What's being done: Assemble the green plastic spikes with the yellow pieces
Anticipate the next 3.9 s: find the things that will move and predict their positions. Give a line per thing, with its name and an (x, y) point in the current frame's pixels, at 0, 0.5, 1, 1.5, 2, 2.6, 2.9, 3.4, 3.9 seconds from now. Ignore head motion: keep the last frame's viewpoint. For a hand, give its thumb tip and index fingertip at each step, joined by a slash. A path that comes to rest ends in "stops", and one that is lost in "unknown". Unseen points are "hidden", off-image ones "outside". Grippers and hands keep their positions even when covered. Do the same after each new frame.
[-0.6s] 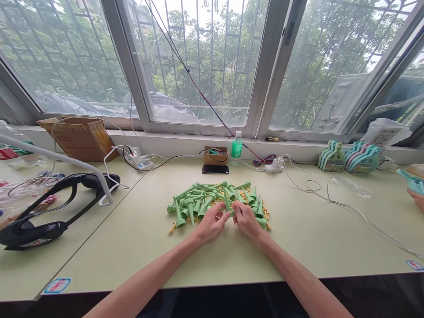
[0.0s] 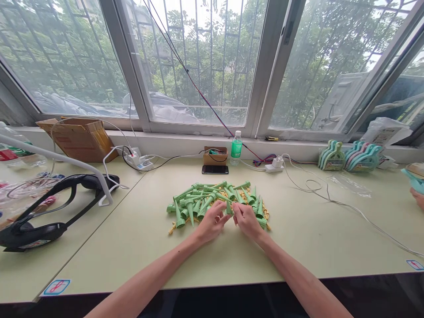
left hand: (232, 216)/(231, 216) (231, 213)/(234, 211) (228, 209)/(230, 208) (229, 208)/(227, 223) (231, 211)/(224, 225) (231, 212)/(225, 225) (230, 211)/(223, 224) (225, 204)/(226, 225) (221, 198)/(224, 229)

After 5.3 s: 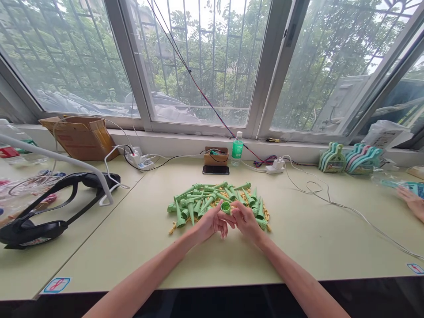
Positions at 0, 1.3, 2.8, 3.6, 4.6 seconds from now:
left hand: (222, 201)/(234, 224) (226, 206)/(234, 222) (232, 216)/(227, 219) (231, 218)/(233, 216) (227, 205)/(226, 203)
right hand: (233, 208)/(230, 213) (234, 207)/(228, 209) (233, 206)/(236, 218) (234, 204)/(238, 225) (236, 202)/(236, 216)

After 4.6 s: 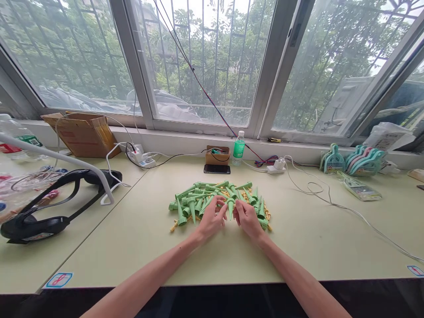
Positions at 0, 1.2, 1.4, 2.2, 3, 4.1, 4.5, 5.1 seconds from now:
green plastic spike: (231, 207) (229, 215) (229, 215) (230, 214) (230, 210) stops
left hand: (228, 204)/(227, 202) (231, 209)/(228, 208) (231, 209)/(228, 208) (235, 216)/(231, 213) (233, 210)/(229, 203) (229, 203)/(232, 228) (228, 203)/(230, 222) (228, 206)/(224, 217)
right hand: (237, 201)/(237, 215) (233, 204)/(236, 219) (233, 204)/(236, 220) (234, 203)/(238, 224) (236, 201)/(236, 221) (235, 204)/(236, 217) stops

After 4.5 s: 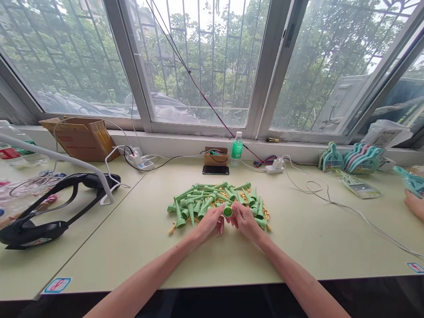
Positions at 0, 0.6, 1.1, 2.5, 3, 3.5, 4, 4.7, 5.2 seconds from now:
left hand: (226, 204)/(229, 223) (227, 207)/(223, 218) (230, 211)/(225, 215) (230, 211)/(231, 214) (224, 202)/(225, 206) (227, 203)/(228, 209) (228, 205)/(228, 207) (229, 207)/(225, 209) (230, 209)/(226, 209)

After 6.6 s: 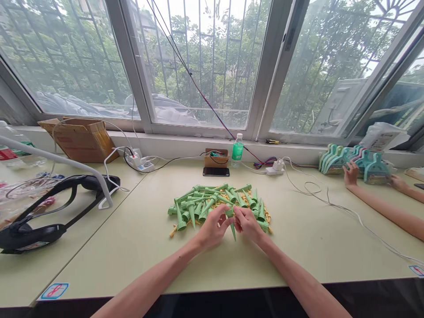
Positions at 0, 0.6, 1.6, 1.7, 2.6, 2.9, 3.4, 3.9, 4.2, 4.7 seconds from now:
green plastic spike: (231, 219) (231, 216) (228, 210) (229, 210) (230, 212) (229, 212) (230, 210) (231, 211) (231, 209) (230, 219)
left hand: (234, 218)/(232, 216) (233, 217)/(231, 213) (225, 205)/(231, 231) (225, 205)/(232, 230) (228, 208)/(230, 222) (231, 212)/(227, 221) (234, 219)/(233, 219) (233, 217)/(234, 214) (227, 206)/(229, 208) (232, 212)/(226, 209)
right hand: (234, 206)/(239, 225) (234, 205)/(237, 221) (235, 208)/(234, 219) (235, 208)/(235, 219) (234, 208)/(234, 217) (234, 207)/(237, 218) (235, 206)/(238, 222) (235, 205)/(239, 223) (236, 205)/(238, 218) (232, 209)/(235, 220)

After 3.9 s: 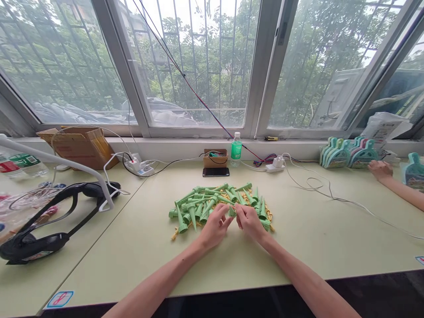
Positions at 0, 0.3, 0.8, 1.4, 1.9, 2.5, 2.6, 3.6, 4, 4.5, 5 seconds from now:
left hand: (234, 217)/(235, 213) (227, 206)/(229, 208) (232, 212)/(227, 209) (232, 212)/(226, 211) (232, 213)/(226, 212) (233, 215)/(228, 211) (234, 217)/(229, 212) (235, 221)/(233, 219) (232, 215)/(229, 211) (225, 204)/(228, 221) (226, 206)/(233, 227)

